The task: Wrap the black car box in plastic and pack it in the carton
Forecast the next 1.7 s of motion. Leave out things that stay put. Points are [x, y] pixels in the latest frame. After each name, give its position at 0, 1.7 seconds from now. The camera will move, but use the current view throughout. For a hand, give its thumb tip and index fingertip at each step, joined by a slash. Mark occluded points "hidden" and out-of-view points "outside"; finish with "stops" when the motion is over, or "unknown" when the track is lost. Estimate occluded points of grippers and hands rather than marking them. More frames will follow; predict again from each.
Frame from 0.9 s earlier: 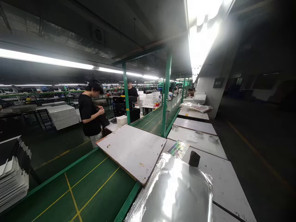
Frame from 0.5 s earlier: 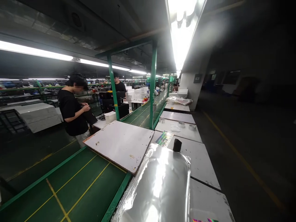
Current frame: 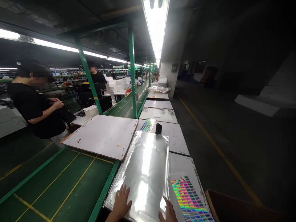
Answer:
clear plastic wrapping sheet: [143, 176] [153, 182]
left hand: [128, 202]/[128, 188] outside/[134, 205]
right hand: [160, 208]/[161, 196] [169, 221]/outside

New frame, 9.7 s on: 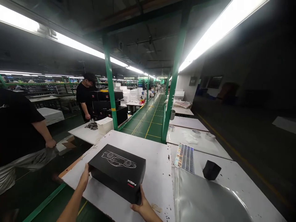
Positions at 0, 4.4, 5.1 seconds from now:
black car box: [117, 171] outside outside

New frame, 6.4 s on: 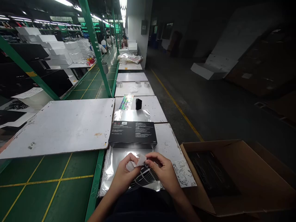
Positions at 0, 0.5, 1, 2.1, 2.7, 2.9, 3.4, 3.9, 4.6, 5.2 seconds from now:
holographic sticker sheet: [144, 173] [142, 174] [140, 175] [128, 167] [128, 167] [127, 166] [127, 167] [127, 167] [128, 167] [155, 157]
small holographic sticker: hidden hidden [144, 159] [154, 141] [154, 141] [154, 141] [154, 141] [155, 141] [155, 141] [155, 144]
left hand: [144, 163]/[137, 166] [142, 163]/[136, 166] [142, 160]/[135, 162] [125, 150]/[120, 151] [125, 150]/[120, 151] [125, 150]/[120, 151] [125, 150]/[121, 151] [126, 151]/[121, 152] [126, 151]/[121, 151] [133, 135]/[131, 134]
right hand: [146, 160]/[145, 157] [145, 160]/[144, 159] [146, 159]/[144, 159] [155, 140]/[156, 141] [155, 140]/[156, 141] [155, 140]/[156, 141] [155, 140]/[157, 141] [155, 140]/[156, 141] [159, 139]/[162, 140] [163, 148]/[163, 145]

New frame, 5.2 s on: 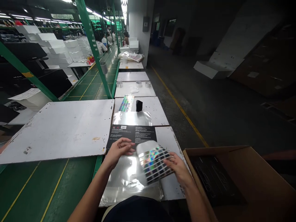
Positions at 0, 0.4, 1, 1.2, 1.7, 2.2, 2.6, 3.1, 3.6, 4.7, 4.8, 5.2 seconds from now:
holographic sticker sheet: [155, 162] [165, 166] [177, 170] stops
clear plastic wrapping sheet: [129, 166] [129, 166] [134, 126] [135, 127] [135, 126] [134, 124] [133, 122] [131, 121] [132, 125] [132, 129] stops
left hand: [131, 145]/[129, 142] [113, 134]/[109, 131] [129, 115]/[128, 113] [129, 117]/[129, 115] [128, 116]/[130, 113] unknown

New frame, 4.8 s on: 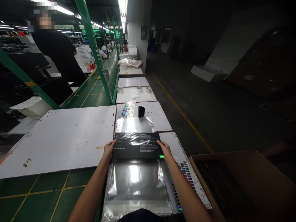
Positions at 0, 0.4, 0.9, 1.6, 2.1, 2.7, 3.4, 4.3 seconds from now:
left hand: [117, 140]/[117, 141] [115, 140]/[116, 141] [115, 140]/[117, 141] [116, 134]/[116, 139] [116, 136]/[116, 138] [115, 142]/[116, 143] [121, 155]/[118, 151] [135, 200]/[136, 205]

